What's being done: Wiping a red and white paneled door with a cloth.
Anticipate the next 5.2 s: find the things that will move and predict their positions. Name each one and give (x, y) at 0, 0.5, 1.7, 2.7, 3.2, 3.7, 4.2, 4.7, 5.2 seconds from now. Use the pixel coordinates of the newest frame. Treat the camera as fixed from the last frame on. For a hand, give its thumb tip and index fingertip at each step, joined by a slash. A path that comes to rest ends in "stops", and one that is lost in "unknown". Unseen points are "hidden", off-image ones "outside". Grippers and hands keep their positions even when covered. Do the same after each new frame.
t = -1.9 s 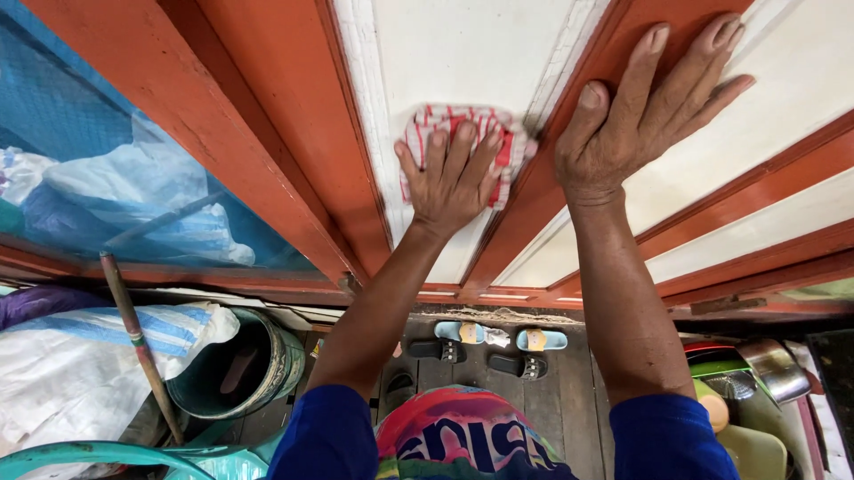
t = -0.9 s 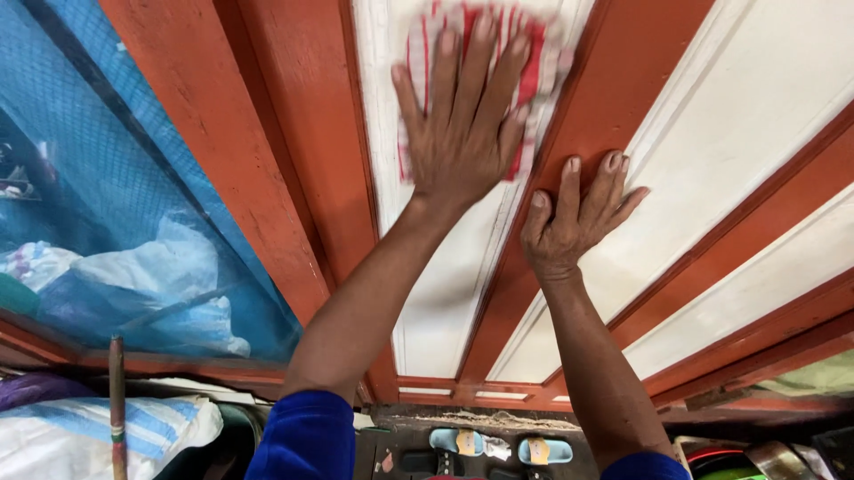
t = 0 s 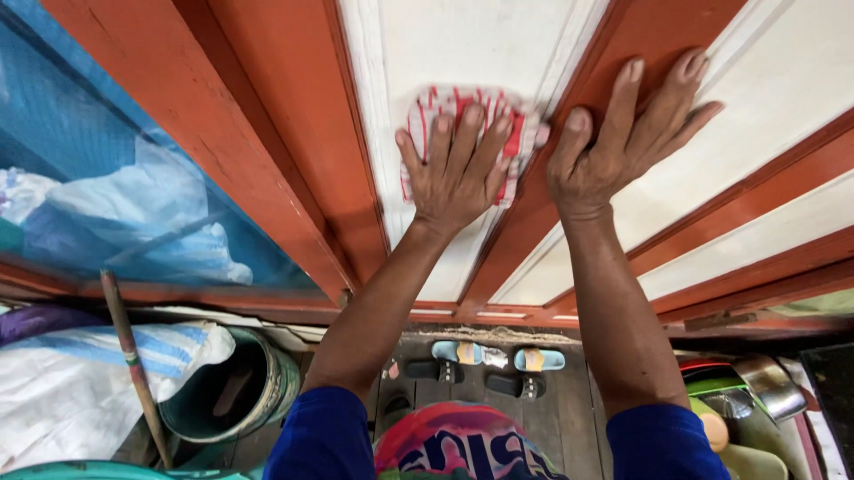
red and white checked cloth: (467, 147) (448, 191) (466, 32) (446, 190) outside (472, 68) (455, 129) (430, 214) (443, 122)
left hand: (500, 155)/(502, 119) (478, 195)/(475, 171) (515, 48)/outside (480, 192)/(475, 168) outside unknown
right hand: (587, 114)/(630, 65) (584, 108)/(629, 58) (587, 115)/(631, 67) (566, 137)/(604, 89) (586, 137)/(631, 95) (593, 139)/(639, 102) (582, 137)/(627, 100) (571, 129)/(614, 93) (569, 136)/(605, 99)

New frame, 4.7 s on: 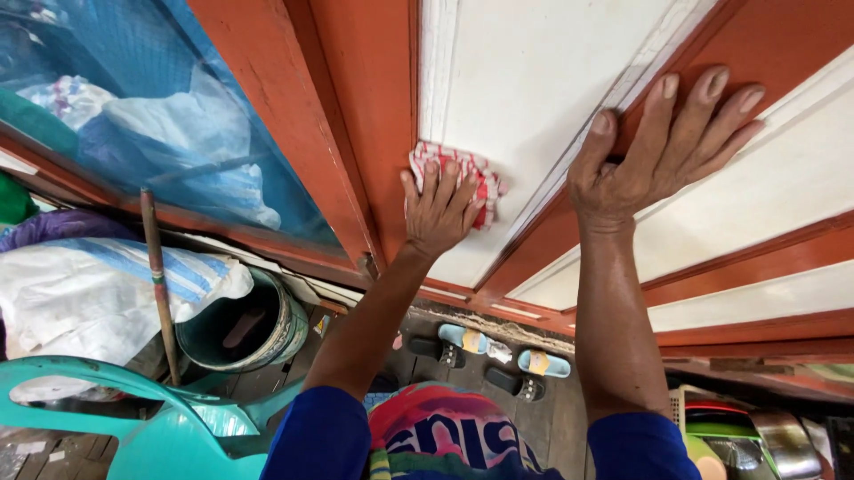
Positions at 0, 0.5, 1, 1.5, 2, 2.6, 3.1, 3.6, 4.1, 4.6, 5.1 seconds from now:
red and white checked cloth: (454, 185) (483, 83) outside (495, 17) (479, 123) (445, 154) outside outside (452, 46) (461, 10) hidden
left hand: (480, 198)/(473, 170) (526, 105)/(518, 48) outside (534, 56)/outside (511, 142)/(504, 104) (473, 165)/(457, 138) outside outside (497, 67)/(486, 5) (511, 35)/outside unknown
right hand: (612, 116)/(665, 81) (608, 123)/(654, 88) (589, 141)/(625, 109) (590, 139)/(632, 104) (609, 102)/(649, 65) (558, 105)/(578, 69) (564, 102)/(588, 70) (580, 95)/(608, 62) (563, 87)/(593, 52) (562, 88)/(602, 54) (566, 82)/(600, 52)

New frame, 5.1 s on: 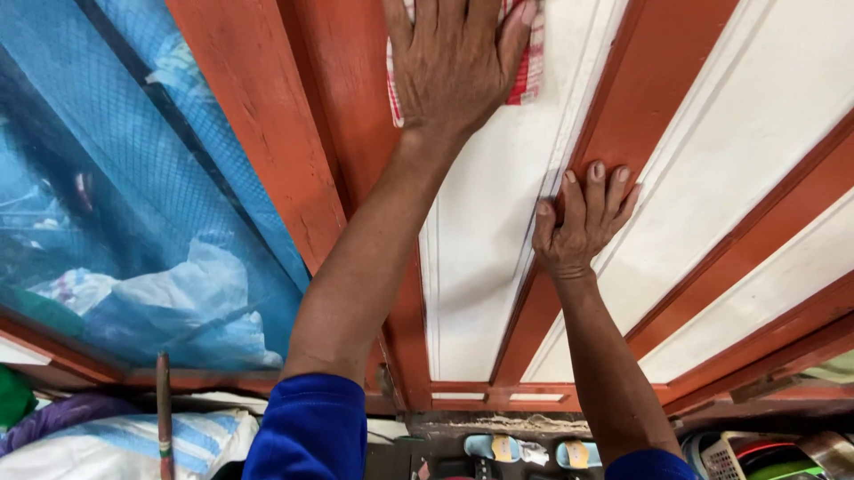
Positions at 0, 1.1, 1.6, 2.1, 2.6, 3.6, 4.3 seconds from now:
red and white checked cloth: hidden (449, 259) (462, 200) (468, 88) (452, 178) (477, 153) (495, 142)
right hand: (546, 200)/(565, 175) (566, 209)/(596, 178) (568, 209)/(596, 180) (550, 220)/(576, 192) (560, 215)/(582, 184) stops

